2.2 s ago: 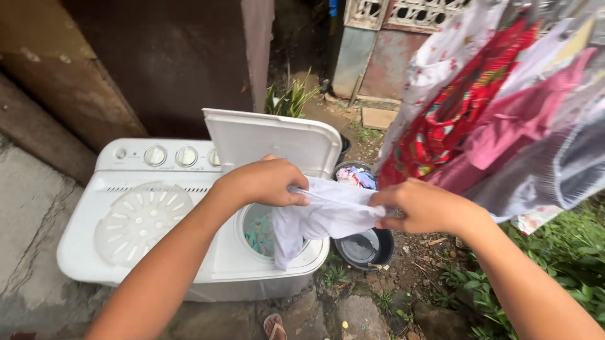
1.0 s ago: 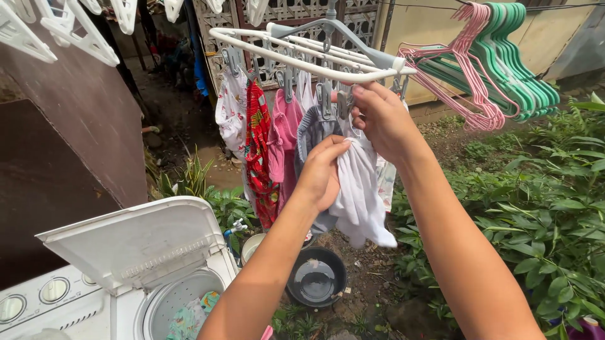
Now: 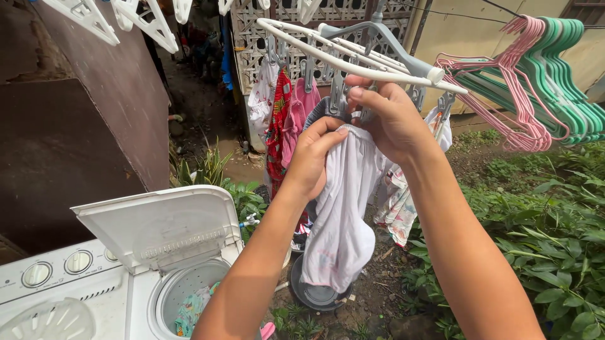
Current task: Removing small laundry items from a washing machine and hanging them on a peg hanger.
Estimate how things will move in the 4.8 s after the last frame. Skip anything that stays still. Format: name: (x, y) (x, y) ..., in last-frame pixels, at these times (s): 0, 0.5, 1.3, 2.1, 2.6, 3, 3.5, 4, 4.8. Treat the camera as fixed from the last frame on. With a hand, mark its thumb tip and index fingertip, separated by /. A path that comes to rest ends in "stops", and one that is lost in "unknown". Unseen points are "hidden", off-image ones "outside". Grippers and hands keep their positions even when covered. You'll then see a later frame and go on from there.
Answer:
plain white underwear: (342, 206) (345, 201) (351, 202) (400, 207) stops
mint green printed underwear: (194, 311) (194, 311) (194, 311) (194, 311) (220, 301) (201, 303) (229, 286) (286, 237) (302, 248)
white and grey peg hanger: (361, 57) (360, 51) (356, 55) hidden hidden hidden hidden (410, 83) (410, 83)
left hand: (343, 132)/(347, 130) (339, 129)/(344, 127) (361, 122)/(364, 116) (196, 330)/(195, 326) (178, 328)/(177, 325) (182, 331)/(182, 330) (181, 253)/(207, 238) (276, 230)/(272, 224) (264, 224)/(265, 220)
right hand: (363, 86)/(351, 83) (400, 74)/(367, 92) (388, 90)/(373, 101) (232, 294)/(228, 287) (224, 299)/(229, 280) (209, 274)/(215, 270) (282, 311)/(273, 305) (301, 241)/(306, 235) (333, 193)/(324, 186)

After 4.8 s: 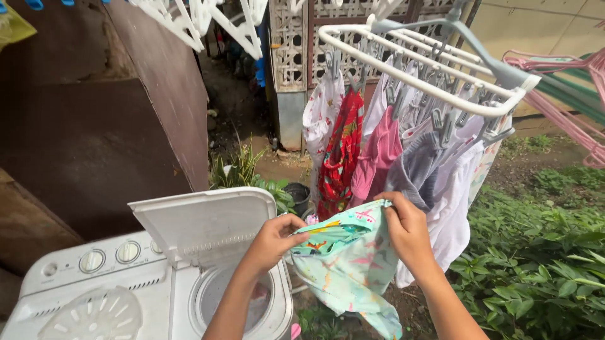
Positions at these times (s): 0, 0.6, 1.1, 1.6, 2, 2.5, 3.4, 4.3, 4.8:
mint green printed underwear: (350, 264) (278, 187) (334, 169) (365, 201) (370, 205) (423, 203) (410, 209) (386, 227) (386, 227)
white underwear with small pink print: (232, 296) (232, 296) (232, 296) (232, 296) (232, 296) (232, 296) (232, 296) (232, 296) (245, 292)
white and grey peg hanger: (430, 64) (434, 58) (454, 58) (437, 53) (421, 53) (425, 55) (427, 57) hidden hidden
left hand: (308, 232)/(308, 229) (295, 119)/(299, 120) (344, 104)/(347, 105) (386, 121)/(392, 117) (394, 149)/(399, 150) (429, 141)/(434, 140) (440, 133)/(439, 126) (223, 313)/(223, 309) (218, 306)/(218, 300)
right hand: (385, 209)/(375, 200) (367, 75)/(376, 47) (442, 91)/(448, 94) (385, 101)/(404, 59) (453, 139)/(433, 70) (462, 134)/(441, 75) (440, 139)/(427, 86) (252, 279)/(246, 273) (242, 290)/(250, 282)

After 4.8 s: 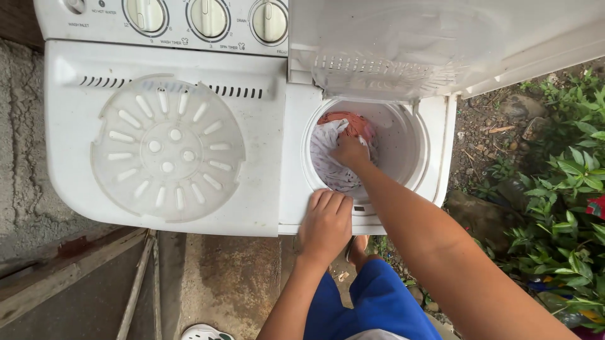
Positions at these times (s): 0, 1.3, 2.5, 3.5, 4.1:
white underwear with small pink print: (333, 156) (398, 196) outside outside outside
left hand: (348, 208)/(349, 201) (349, 165)/(398, 161) outside outside outside
right hand: (331, 152)/(340, 145) (438, 293)/(415, 280) outside unknown

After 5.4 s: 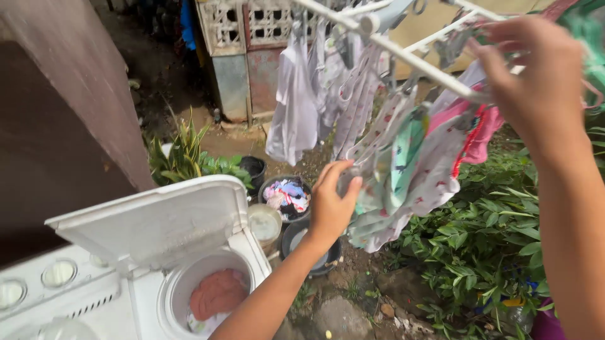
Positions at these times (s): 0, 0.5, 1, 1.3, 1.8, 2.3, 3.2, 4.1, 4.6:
rust orange underwear: (217, 294) (217, 294) (220, 273) (199, 280) (219, 248) (319, 210) (324, 192) (354, 138) (365, 129)
white and grey peg hanger: (416, 28) hidden hidden hidden hidden (450, 14) (450, 14) outside outside
left hand: (357, 177)/(351, 162) (200, 318)/(199, 313) (191, 320)/(188, 314) (188, 311)/(183, 304) (178, 240)/(176, 238) (306, 233)/(297, 203) (320, 164)/(325, 156) (345, 88)/(346, 89) (366, 78)/(369, 76)
right hand: (469, 76)/(482, 60) (246, 291)/(238, 286) (245, 279)/(245, 275) (213, 278)/(214, 274) (247, 225)/(239, 215) (306, 182)/(296, 161) (348, 159)/(337, 158) (403, 39)/(384, 45) (424, 40)/(400, 46)

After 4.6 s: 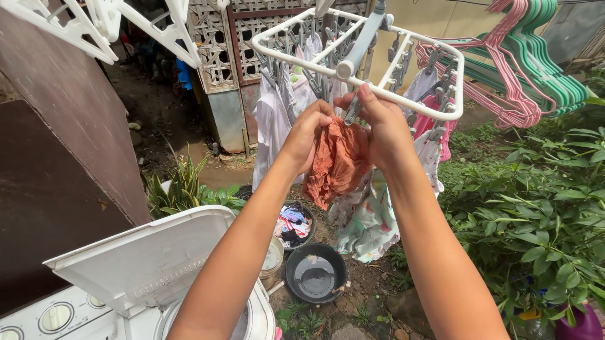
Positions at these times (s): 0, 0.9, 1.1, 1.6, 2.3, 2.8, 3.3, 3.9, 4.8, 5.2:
rust orange underwear: (337, 162) (290, 128) stops
white underwear with green print: (213, 335) (213, 335) (196, 329) (219, 325) (269, 281) (420, 264) (407, 189) (359, 191) (346, 177) (341, 179)
white and grey peg hanger: (359, 55) hidden hidden hidden (373, 73) (371, 52) (366, 58) (379, 61) (387, 61) (386, 60)
left hand: (327, 120)/(329, 118) outside outside outside (277, 260)/(277, 255) (448, 221)/(444, 220) (381, 140)/(384, 143) (353, 120)/(351, 114) (350, 110)/(350, 107) (349, 103)/(348, 101)
right hand: (366, 87)/(350, 92) (243, 297)/(236, 294) (216, 310)/(208, 305) (217, 310)/(221, 307) (308, 245)/(302, 234) (434, 123)/(412, 114) (392, 95)/(368, 65) (352, 84)/(357, 69) (360, 88)/(365, 64) (363, 85)/(373, 54)

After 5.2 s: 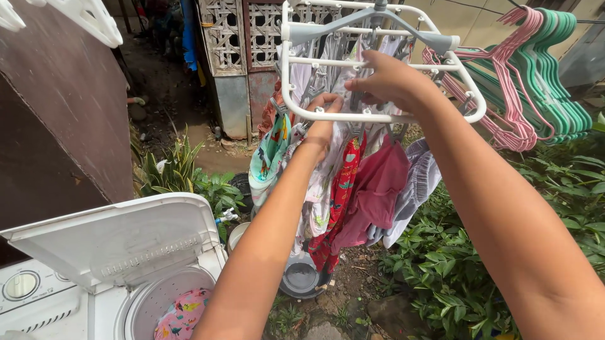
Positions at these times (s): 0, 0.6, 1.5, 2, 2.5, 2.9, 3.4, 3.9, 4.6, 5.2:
white underwear with green print: (321, 184) hidden hidden hidden hidden hidden hidden (341, 142) hidden hidden
pink dinosaur print underwear: (183, 314) (183, 314) (200, 298) (169, 305) (149, 304) (193, 284) (228, 284) (350, 285) (420, 255) (344, 199)
white and grey peg hanger: (378, 59) (308, 117) (308, 117) (308, 117) (308, 117) (308, 117) (308, 117) (365, 60) (367, 61) (398, 61)
left hand: (339, 103)/(338, 100) (307, 256)/(310, 241) outside outside/(141, 338) (128, 312)/(129, 293) (169, 298)/(160, 291) (251, 252)/(250, 252) (381, 238)/(380, 240) (438, 188)/(442, 185) (339, 129)/(342, 126)
right hand: (352, 85)/(368, 50) (274, 259)/(269, 250) (207, 339)/(206, 339) (181, 308)/(176, 310) (178, 276)/(166, 268) (229, 230)/(230, 233) (294, 220)/(297, 219) (471, 96)/(458, 97) (430, 118)/(439, 89) (366, 103)/(358, 82)

